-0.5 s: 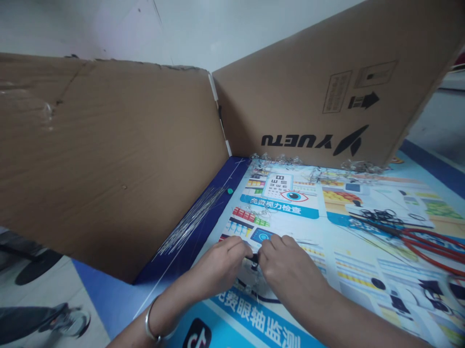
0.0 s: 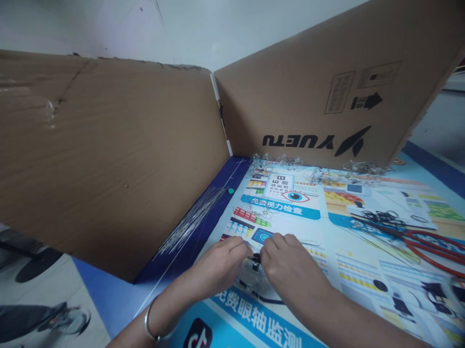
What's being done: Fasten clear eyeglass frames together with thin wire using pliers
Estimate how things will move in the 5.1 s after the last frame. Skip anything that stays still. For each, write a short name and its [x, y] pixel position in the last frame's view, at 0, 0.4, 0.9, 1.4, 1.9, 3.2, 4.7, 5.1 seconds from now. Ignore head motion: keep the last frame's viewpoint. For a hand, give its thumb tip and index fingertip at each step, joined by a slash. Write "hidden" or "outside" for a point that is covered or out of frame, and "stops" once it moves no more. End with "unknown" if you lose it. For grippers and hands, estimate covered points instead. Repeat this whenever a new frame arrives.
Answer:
yellow-handled pliers: hidden hidden hidden hidden hidden [284, 297] [275, 307] [273, 300]
left hand: [238, 257]/[250, 260] [237, 257]/[250, 261] [238, 259]/[251, 263] [239, 260]/[251, 264] [240, 259]/[251, 263] [241, 253]/[247, 254] [248, 256]/[246, 261] [248, 253]/[247, 258]
right hand: [267, 255]/[268, 261] [267, 255]/[268, 261] [266, 255]/[268, 263] [268, 255]/[268, 264] [269, 257]/[268, 265] [289, 295]/[281, 290] [278, 305]/[259, 287] [275, 300]/[258, 290]

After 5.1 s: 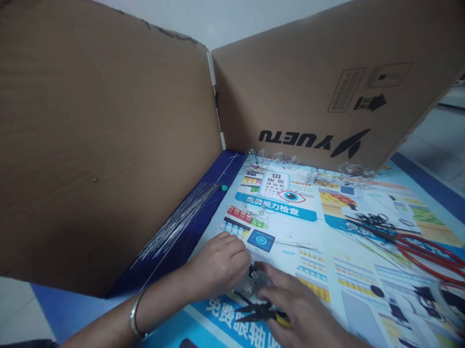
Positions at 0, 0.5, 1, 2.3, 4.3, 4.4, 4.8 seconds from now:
clear eyeglass frames with black arms: [248, 286] [246, 282] [244, 282] [248, 287] [255, 292] stops
yellow-handled pliers: [273, 314] [270, 308] [269, 299] [285, 269] [272, 268] [272, 267] [268, 267]
left hand: [247, 262]/[245, 267] [246, 256]/[243, 262] [243, 255]/[241, 263] [238, 256]/[240, 262] [240, 263]/[248, 266] unknown
right hand: [275, 314]/[256, 302] [272, 315]/[254, 300] [264, 304]/[253, 303] [285, 269]/[272, 266] [279, 271]/[274, 269] stops

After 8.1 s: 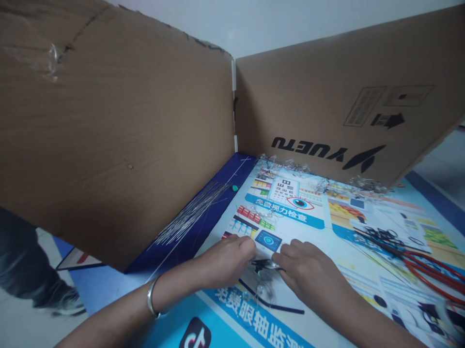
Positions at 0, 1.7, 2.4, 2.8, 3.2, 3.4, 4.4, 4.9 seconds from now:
clear eyeglass frames with black arms: hidden hidden [254, 284] [254, 285] [254, 285] [254, 285] [254, 284] [263, 284]
yellow-handled pliers: [276, 266] [276, 269] [277, 273] [278, 273] [278, 274] [278, 274] [278, 273] [321, 245]
right hand: [282, 266]/[278, 269] [272, 269]/[265, 268] [269, 273]/[264, 274] [270, 272]/[264, 270] [272, 273]/[264, 270] [271, 272]/[265, 273] [271, 274]/[267, 275] [307, 249]/[304, 247]

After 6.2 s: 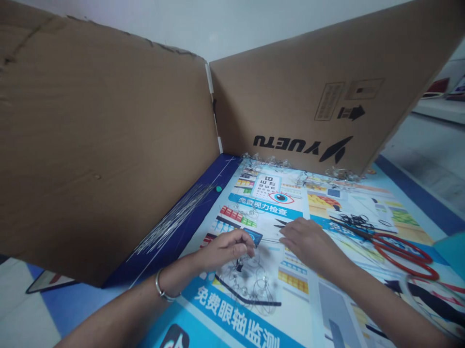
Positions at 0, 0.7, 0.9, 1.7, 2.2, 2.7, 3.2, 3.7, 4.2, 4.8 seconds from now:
left hand: [248, 247]/[254, 251] [238, 237]/[252, 251] [239, 237]/[252, 251] [238, 240]/[245, 249] [223, 302]/[232, 278] [221, 283]/[229, 281] [224, 286]/[233, 281] [227, 298]/[237, 280] [236, 305]/[232, 277] [244, 312]/[236, 288]
right hand: [283, 238]/[283, 238] [291, 243]/[286, 249] [293, 243]/[288, 249] [285, 234]/[279, 233] [283, 240]/[275, 238] [282, 242]/[274, 241] [264, 268]/[254, 256] [260, 271]/[249, 267] [257, 271]/[249, 270] [254, 275]/[245, 275]

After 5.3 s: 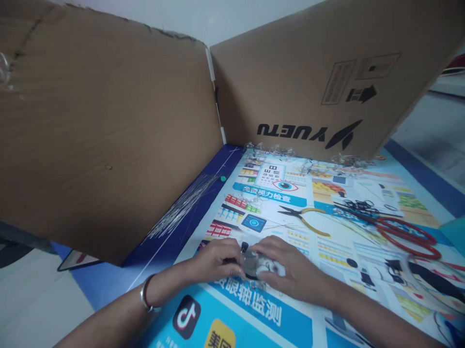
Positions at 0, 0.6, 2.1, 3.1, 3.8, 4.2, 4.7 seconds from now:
left hand: [249, 278]/[243, 271] [247, 277]/[242, 270] [241, 279]/[240, 257] [245, 288]/[250, 247] stops
right hand: [260, 276]/[249, 249] [255, 288]/[249, 252] [257, 284]/[257, 246] [252, 284]/[248, 242] [270, 249]/[264, 229] [289, 230]/[278, 223] [291, 232]/[283, 231]

